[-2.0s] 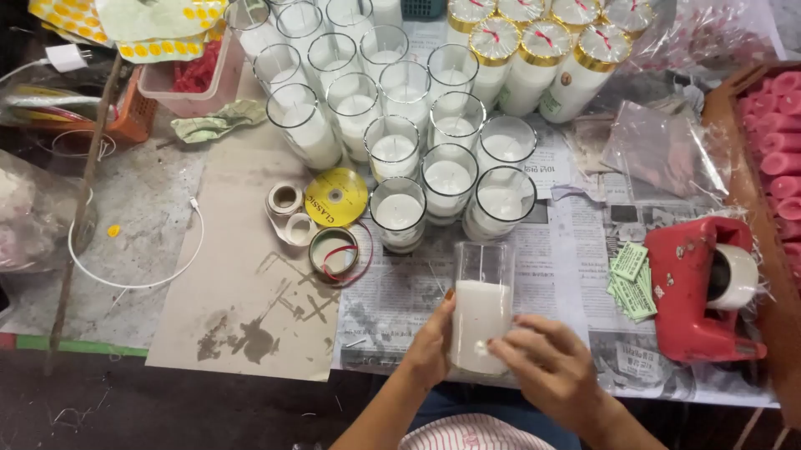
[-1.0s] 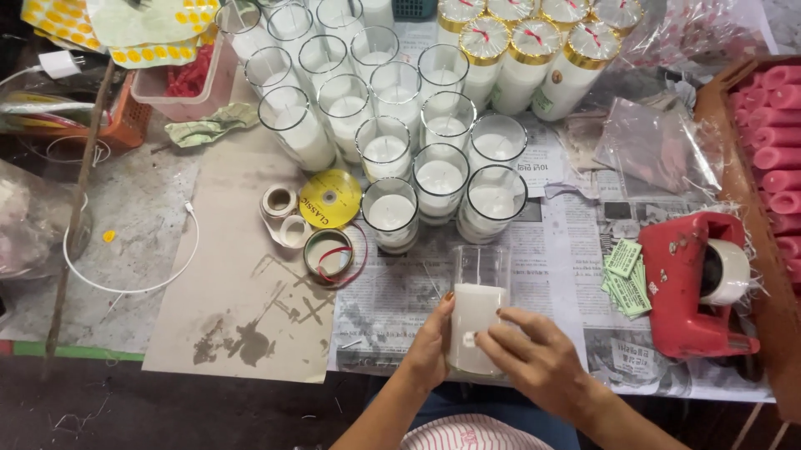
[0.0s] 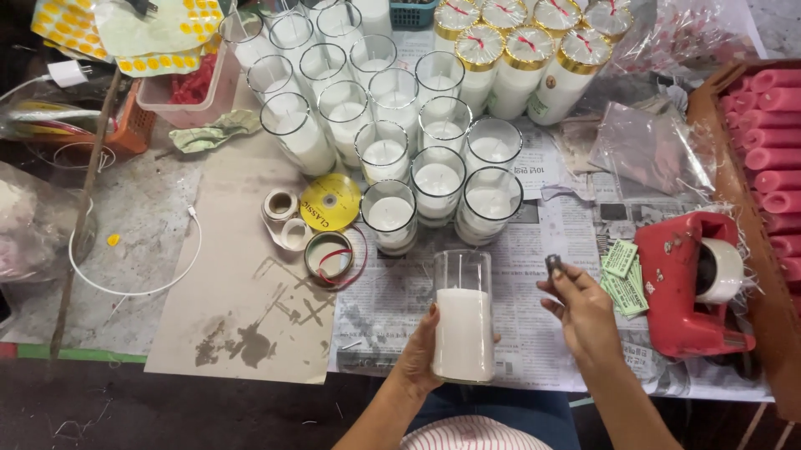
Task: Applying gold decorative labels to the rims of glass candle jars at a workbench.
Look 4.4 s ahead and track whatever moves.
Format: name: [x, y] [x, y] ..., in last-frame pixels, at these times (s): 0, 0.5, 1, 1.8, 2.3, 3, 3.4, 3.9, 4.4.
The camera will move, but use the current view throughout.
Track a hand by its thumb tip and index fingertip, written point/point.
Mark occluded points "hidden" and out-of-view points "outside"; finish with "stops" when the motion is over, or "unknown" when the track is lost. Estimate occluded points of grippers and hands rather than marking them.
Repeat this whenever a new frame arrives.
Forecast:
glass jar with white candle: [463, 320] [476, 330] [479, 337] [381, 317] [375, 311] [447, 298] [478, 295] [509, 304] [509, 305]
small metal razor blade: [553, 265] [479, 287] hidden hidden hidden [537, 288] [556, 294] hidden hidden
left hand: [436, 308]/[482, 302] [456, 308]/[471, 292] [458, 311]/[474, 295] [403, 340]/[371, 288] [407, 340]/[362, 289] [462, 337]/[413, 262] [485, 333]/[461, 260] [501, 334]/[513, 273] [502, 331]/[515, 274]
right hand: [555, 276]/[553, 268] [489, 290]/[491, 285] [510, 256]/[513, 255] [440, 315]/[437, 312] [460, 282]/[457, 279] [543, 295]/[545, 283] [564, 301]/[564, 292] [554, 294]/[553, 295] [553, 293]/[551, 299]

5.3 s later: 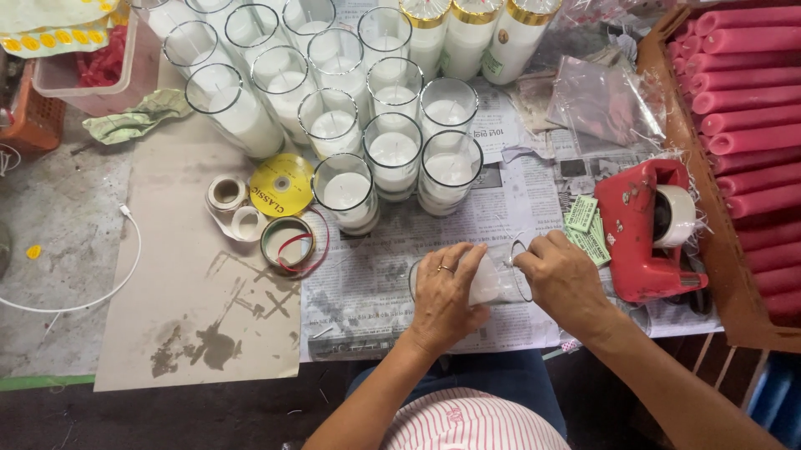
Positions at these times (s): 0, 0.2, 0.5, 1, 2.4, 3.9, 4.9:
glass jar with white candle: [482, 275] [481, 274] [477, 275] [478, 275] [481, 276] [499, 321] [433, 290]
small metal razor blade: [509, 260] [507, 261] [504, 262] [505, 266] [509, 266] [618, 297] [484, 292]
left hand: [475, 305]/[484, 245] [472, 304]/[482, 243] [474, 305]/[482, 244] [475, 304]/[484, 244] [474, 304]/[483, 244] [516, 321]/[555, 301] [428, 309]/[454, 267]
right hand: [523, 260]/[526, 269] [521, 262]/[523, 271] [515, 260]/[519, 270] [517, 266]/[524, 277] [524, 269]/[524, 267] [621, 305]/[620, 294] [491, 285]/[485, 291]

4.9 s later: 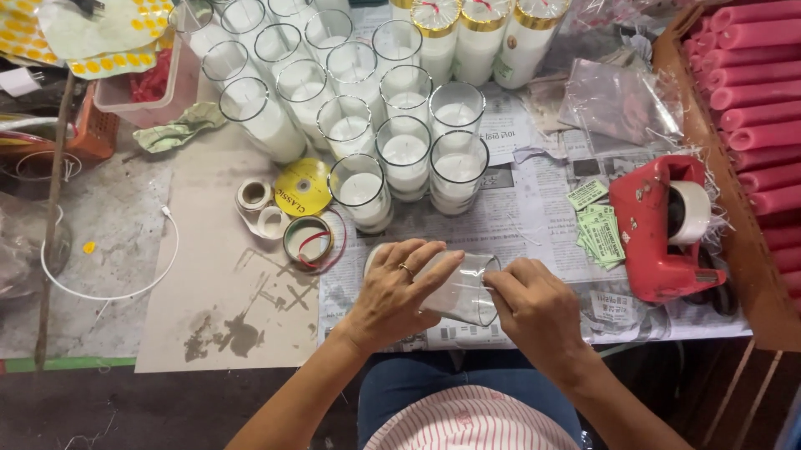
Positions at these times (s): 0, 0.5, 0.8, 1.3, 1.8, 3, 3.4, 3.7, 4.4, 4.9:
glass jar with white candle: [441, 283] [437, 285] [437, 280] [441, 272] [433, 266] [443, 252] [443, 252] [443, 252] [452, 255] [470, 278]
small metal razor blade: [483, 278] [475, 271] [501, 271] [539, 272] [571, 273] [530, 262] stops
green printed paper label: hidden hidden hidden hidden hidden hidden [482, 291] [483, 308] [513, 306] [493, 319]
left hand: [436, 300]/[458, 257] [433, 301]/[462, 255] [429, 297]/[467, 255] [428, 282]/[481, 254] [424, 285]/[460, 237] [431, 304]/[415, 271] [485, 306]/[489, 283] [475, 309]/[485, 302] [462, 295]/[432, 244] [458, 297]/[485, 271]
right hand: [495, 276]/[490, 281] [486, 278]/[485, 286] [476, 281]/[483, 287] [469, 295]/[466, 291] [584, 279]/[580, 274] [586, 208]/[582, 213] [486, 315]/[481, 295] [496, 311]/[492, 281] [536, 306]/[535, 303] [518, 314]/[516, 316]

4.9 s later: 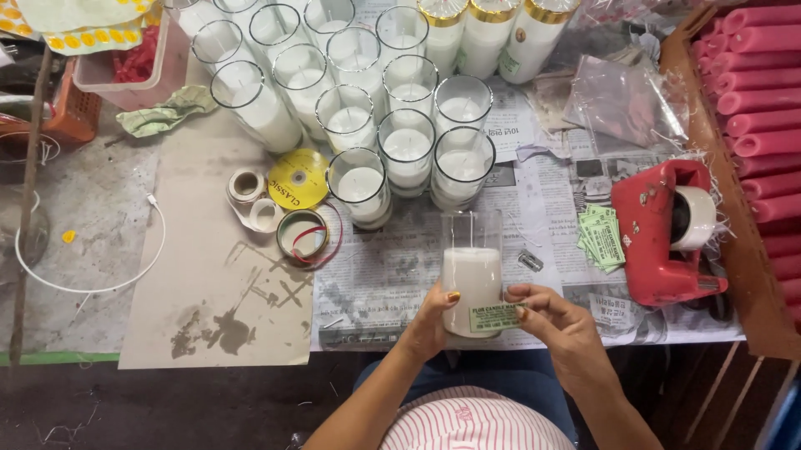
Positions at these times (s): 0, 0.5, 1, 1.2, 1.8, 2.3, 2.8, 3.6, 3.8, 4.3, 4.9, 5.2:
green printed paper label: [494, 318] [479, 298] [480, 297] [474, 301] [472, 307] [471, 303] [484, 310] [467, 318] [473, 314] [494, 319] [518, 295] [511, 277]
strip of clear tape: hidden hidden hidden hidden hidden hidden hidden hidden hidden [697, 260] [573, 355] [521, 320]
left hand: [461, 296]/[487, 268] [444, 276]/[476, 248] [482, 301]/[476, 255] [472, 304]/[467, 261] [479, 311]/[466, 262] [479, 308]/[469, 257] [495, 318]/[475, 271] [458, 316]/[467, 279] [461, 307]/[475, 266] [479, 322]/[476, 274] [505, 311]/[483, 257] [505, 303]/[482, 257]
right hand: [520, 313]/[519, 316] [503, 295]/[503, 302] [499, 297]/[500, 303] [572, 300]/[572, 293] [705, 275]/[694, 271] [702, 305]/[696, 302] [534, 311]/[527, 317] [566, 311]/[571, 304] [727, 287]/[725, 284] [715, 271]/[707, 278] [595, 333]/[586, 334] [526, 310]/[515, 318]

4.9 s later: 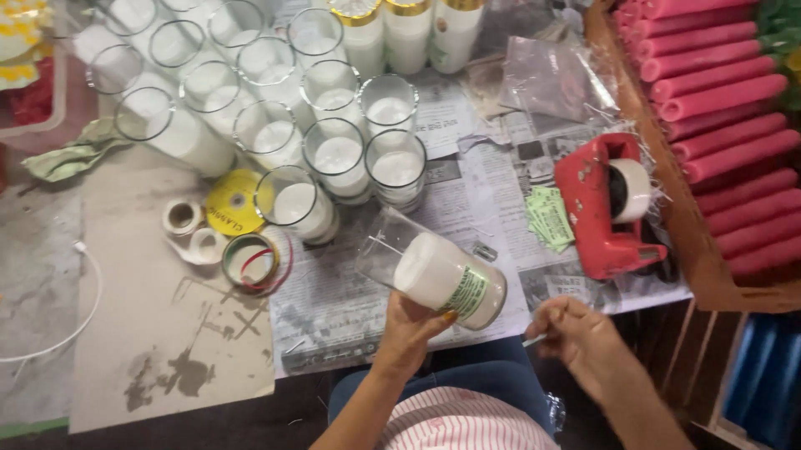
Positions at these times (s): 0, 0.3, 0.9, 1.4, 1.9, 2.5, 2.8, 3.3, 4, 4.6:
glass jar with white candle: [433, 270] [413, 271] [399, 275] [391, 260] [435, 227] stops
green printed paper label: [467, 294] [456, 278] [451, 265] [438, 264] hidden hidden hidden hidden hidden hidden
white roll of oval stickers: [185, 224] [185, 224] [185, 224] [185, 224] [185, 224] [185, 224] [185, 224] [180, 226] [241, 297] [259, 299]
strip of clear tape: [534, 340] [475, 317] [449, 287] hidden hidden hidden hidden hidden hidden hidden
left hand: [454, 315]/[430, 259] [453, 306]/[427, 261] [432, 312]/[410, 278] [425, 290]/[372, 243] [449, 262]/[425, 201] [382, 267]/[368, 244] [184, 267]/[187, 250] [166, 253]/[175, 225] [267, 293]/[266, 312] [282, 311]/[274, 305]
right hand: [552, 315]/[544, 317] [478, 307]/[469, 317] [449, 287]/[453, 307] [427, 300]/[442, 297] [519, 227]/[516, 222] [471, 261]/[468, 253] [470, 288]/[461, 276] [429, 330]/[423, 318] [331, 337]/[324, 333] [292, 295]/[281, 289]

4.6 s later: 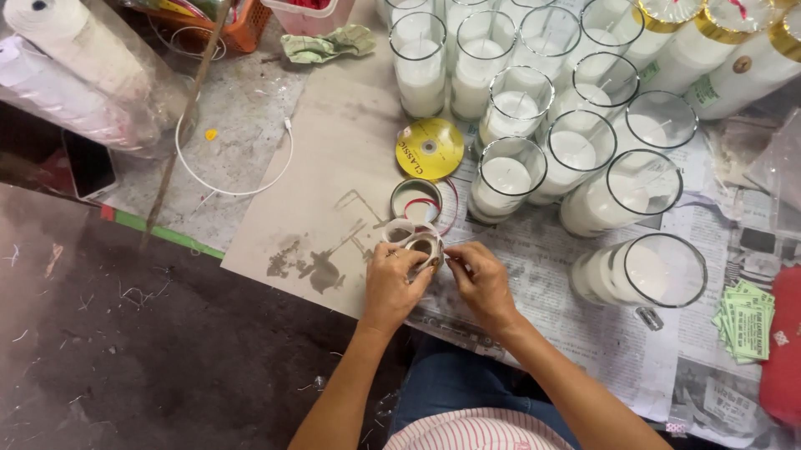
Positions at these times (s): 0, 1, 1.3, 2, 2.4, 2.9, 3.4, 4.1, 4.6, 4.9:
glass jar with white candle: [638, 271] [638, 271] [638, 271] [638, 271] [638, 271] [638, 271] [638, 271] [638, 273] [622, 328] [621, 327]
small gold oval sticker: hidden hidden hidden hidden hidden hidden [543, 306] [715, 374] [679, 329] [659, 319]
left hand: [433, 270]/[427, 260] [434, 280]/[436, 268] [425, 267]/[426, 262] [442, 287]/[441, 274] [432, 278]/[435, 274] [428, 279]/[431, 273] [538, 321]/[548, 316] [667, 315]/[656, 246] [647, 285]/[660, 304] [648, 285]/[655, 308]
right hand: [450, 260]/[445, 250] [463, 256]/[455, 235] [454, 273]/[462, 274] [450, 285]/[443, 280] [441, 284]/[437, 278] [478, 280]/[471, 261] [540, 308]/[535, 309] [721, 391]/[719, 383] [700, 338]/[682, 333] [681, 329]/[664, 326]

